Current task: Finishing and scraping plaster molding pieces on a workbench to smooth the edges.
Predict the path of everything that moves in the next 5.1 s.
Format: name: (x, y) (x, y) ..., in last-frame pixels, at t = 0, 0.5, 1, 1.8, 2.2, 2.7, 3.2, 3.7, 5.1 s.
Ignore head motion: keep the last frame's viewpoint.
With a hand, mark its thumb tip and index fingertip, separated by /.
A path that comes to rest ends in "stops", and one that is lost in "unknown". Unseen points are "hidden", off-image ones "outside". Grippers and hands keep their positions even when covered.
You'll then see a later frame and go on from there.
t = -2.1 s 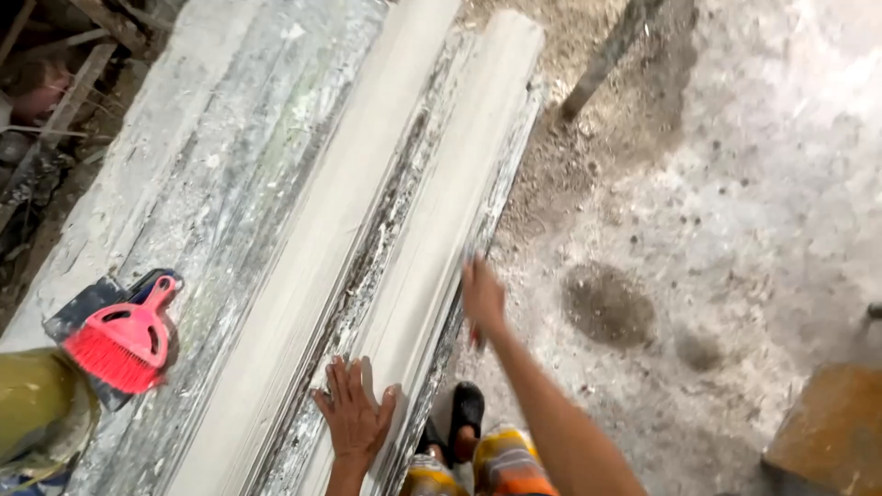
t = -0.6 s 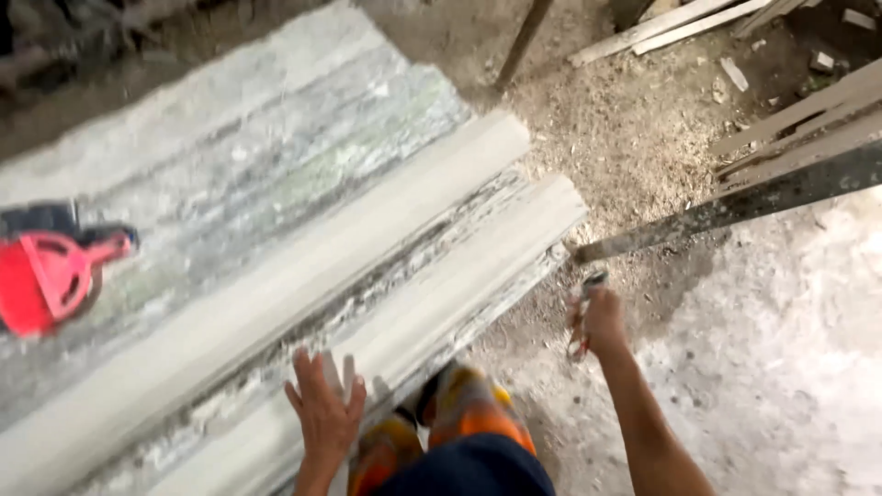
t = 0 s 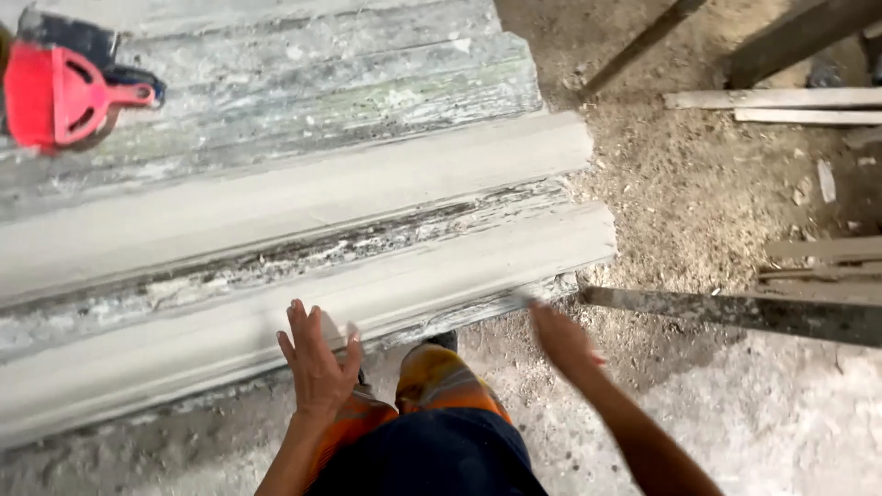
metal scraper with red-orange handle: (560, 331) (506, 320) (506, 315) (486, 335) (526, 350) (381, 356) (407, 352) (437, 334) (425, 343)
left hand: (357, 342)/(317, 311) (373, 358)/(330, 341) (344, 396)/(298, 379) (352, 377)/(309, 354) (316, 359)/(275, 331) (315, 349)/(286, 298) (312, 345)/(290, 279) (315, 335)/(286, 264) (314, 318)/(281, 256)
right hand: (544, 323)/(537, 299) (504, 321)/(506, 319) (510, 306)/(512, 303) (500, 340)/(488, 324) (532, 319)/(513, 337) (404, 322)/(395, 324) (439, 318)/(428, 319) (470, 303)/(464, 304) (454, 310)/(465, 305)

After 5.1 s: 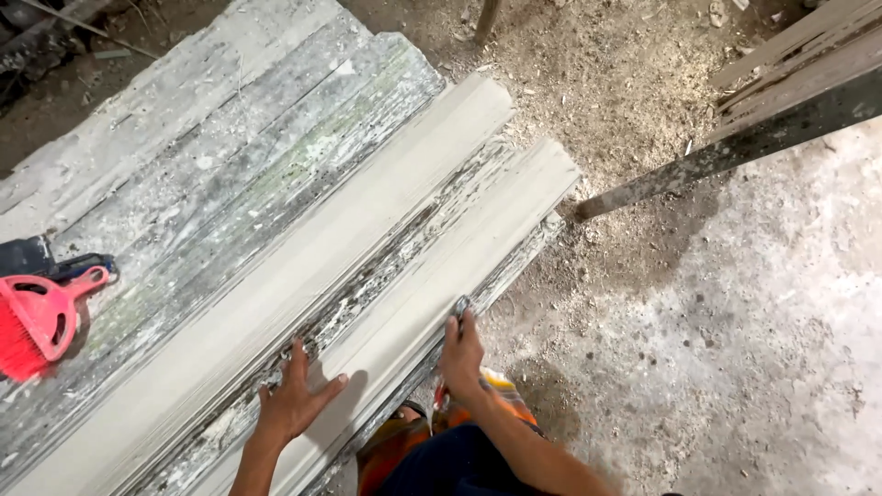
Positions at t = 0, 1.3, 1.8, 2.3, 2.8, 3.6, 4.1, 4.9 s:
metal scraper with red-orange handle: (452, 347) (557, 244) (583, 192) (560, 242) (578, 239) (492, 302) (522, 266) (481, 242)
left hand: (345, 380)/(294, 342) (321, 388)/(337, 365) (337, 385)/(339, 356) (333, 402)/(335, 365) (333, 372)/(279, 351) (415, 386)/(390, 345) (413, 384)/(388, 346) (370, 368)/(329, 359)
right hand: (460, 307)/(470, 296) (562, 211)/(558, 212) (587, 163)/(575, 176) (568, 210)/(555, 221) (587, 204)/(581, 205) (494, 275)/(493, 279) (529, 235)/(533, 234) (455, 242)/(475, 245)

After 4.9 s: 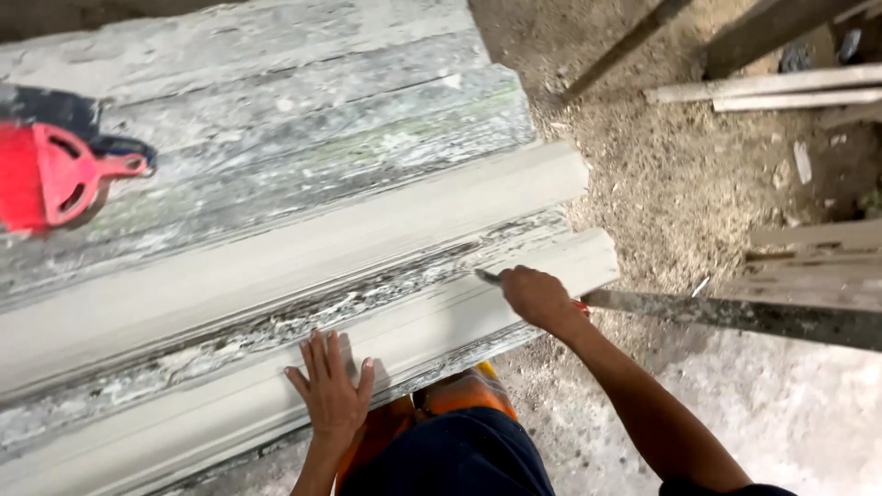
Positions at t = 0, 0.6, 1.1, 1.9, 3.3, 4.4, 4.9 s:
metal scraper with red-orange handle: (529, 292) (520, 271) (600, 245) (543, 242) (558, 164) (560, 261) (511, 259)
left hand: (369, 363)/(331, 335) (353, 370)/(306, 361) (370, 380)/(323, 380) (371, 383)/(326, 383) (389, 364)/(347, 355) (381, 356)/(342, 352) (365, 358)/(328, 338)
right hand: (505, 281)/(521, 292) (506, 272)/(497, 266) (580, 229)/(593, 252) (510, 261)/(504, 253) (545, 147)/(543, 145) (558, 246)/(552, 246) (532, 249)/(511, 250)

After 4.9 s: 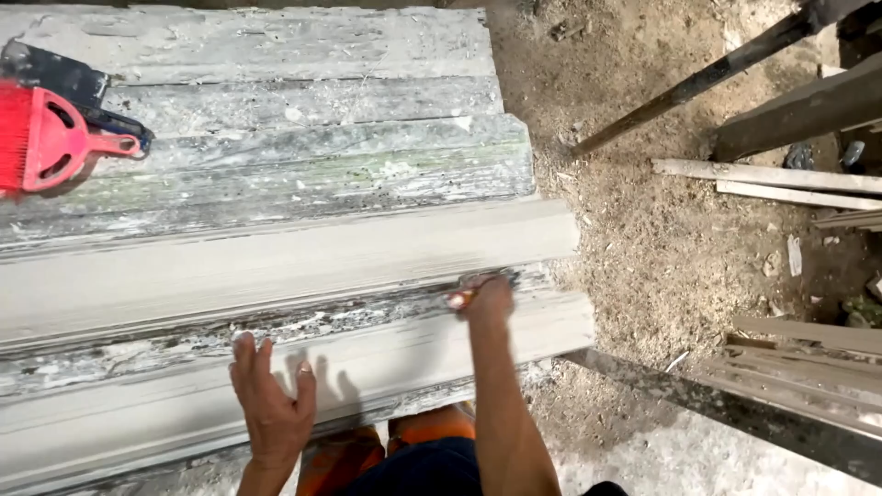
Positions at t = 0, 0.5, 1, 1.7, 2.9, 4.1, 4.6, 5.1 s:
metal scraper with red-orange handle: (480, 289) (473, 282) (556, 329) (497, 304) (541, 149) (523, 185) (373, 348) (423, 360)
left hand: (304, 368)/(268, 340) (301, 373)/(262, 346) (277, 386)/(236, 364) (281, 428)/(237, 424) (255, 444)/(206, 452) (245, 438)/(197, 453) (193, 429)/(155, 473) (158, 443)/(133, 474)
right hand: (502, 283)/(481, 280) (493, 271)/(485, 270) (543, 298)/(539, 304) (475, 313)/(474, 301) (531, 151)/(540, 140) (507, 182)/(515, 182) (342, 340)/(358, 343) (389, 349)/(403, 343)

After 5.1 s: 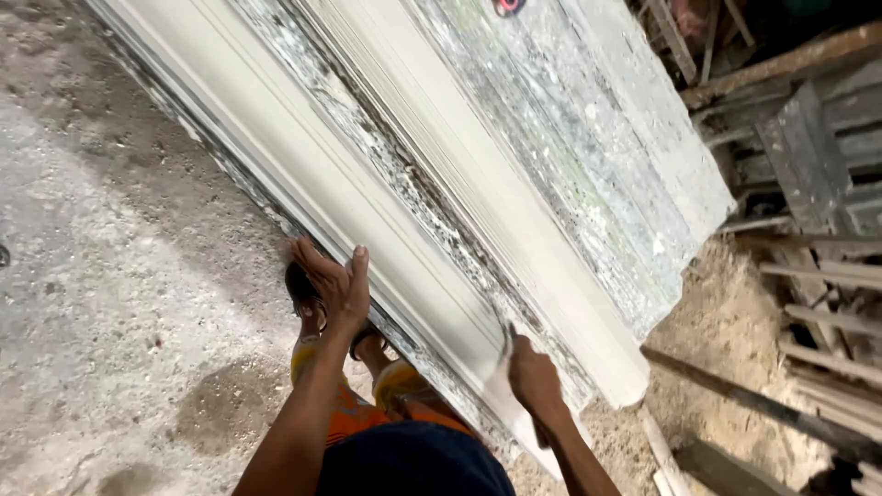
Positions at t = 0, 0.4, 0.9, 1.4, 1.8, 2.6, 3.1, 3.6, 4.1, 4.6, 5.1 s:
metal scraper with red-orange handle: (525, 378) (538, 311) (407, 81) outside outside outside outside outside outside outside outside
left hand: (360, 244)/(297, 236) (363, 234)/(309, 216) (362, 191)/(338, 183) outside outside outside outside outside outside outside outside
right hand: (514, 348)/(516, 352) (519, 307)/(515, 291) (384, 67)/(386, 63) outside outside outside outside outside outside outside outside

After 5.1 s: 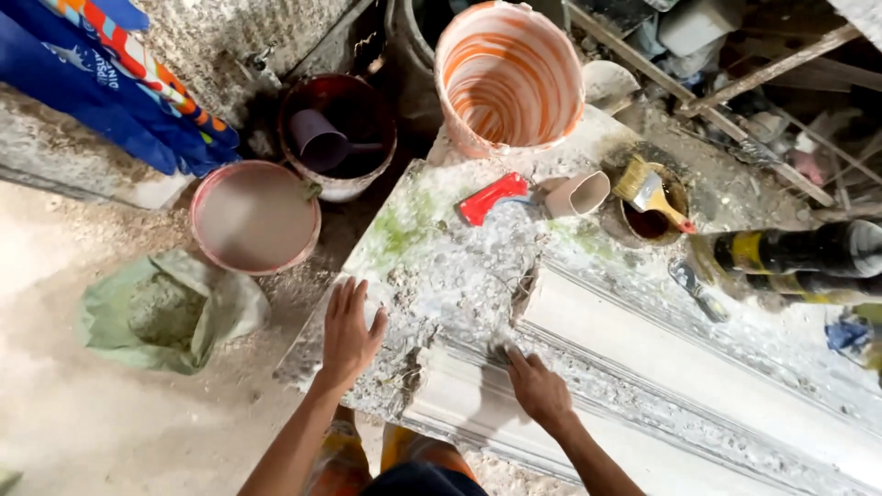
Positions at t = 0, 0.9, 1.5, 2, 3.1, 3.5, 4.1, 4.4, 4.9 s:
metal scraper with red-orange handle: (521, 372) (395, 304) (400, 262) (387, 276) (521, 301) (474, 311) (375, 372) (373, 491) (413, 475)
left hand: (382, 310)/(361, 279) (299, 299)/(285, 272) (257, 331)/(241, 313) (231, 338)/(211, 319) (408, 259)/(400, 224) (379, 287)/(367, 255) (239, 299)/(219, 276) (288, 364)/(287, 336) (360, 362)/(368, 336)
right hand: (509, 368)/(511, 348) (386, 311)/(391, 309) (389, 262)/(386, 243) (382, 286)/(387, 290) (509, 302)/(495, 291) (464, 314)/(450, 296) (366, 380)/(370, 380) (377, 482)/(375, 464) (456, 462)/(459, 448)

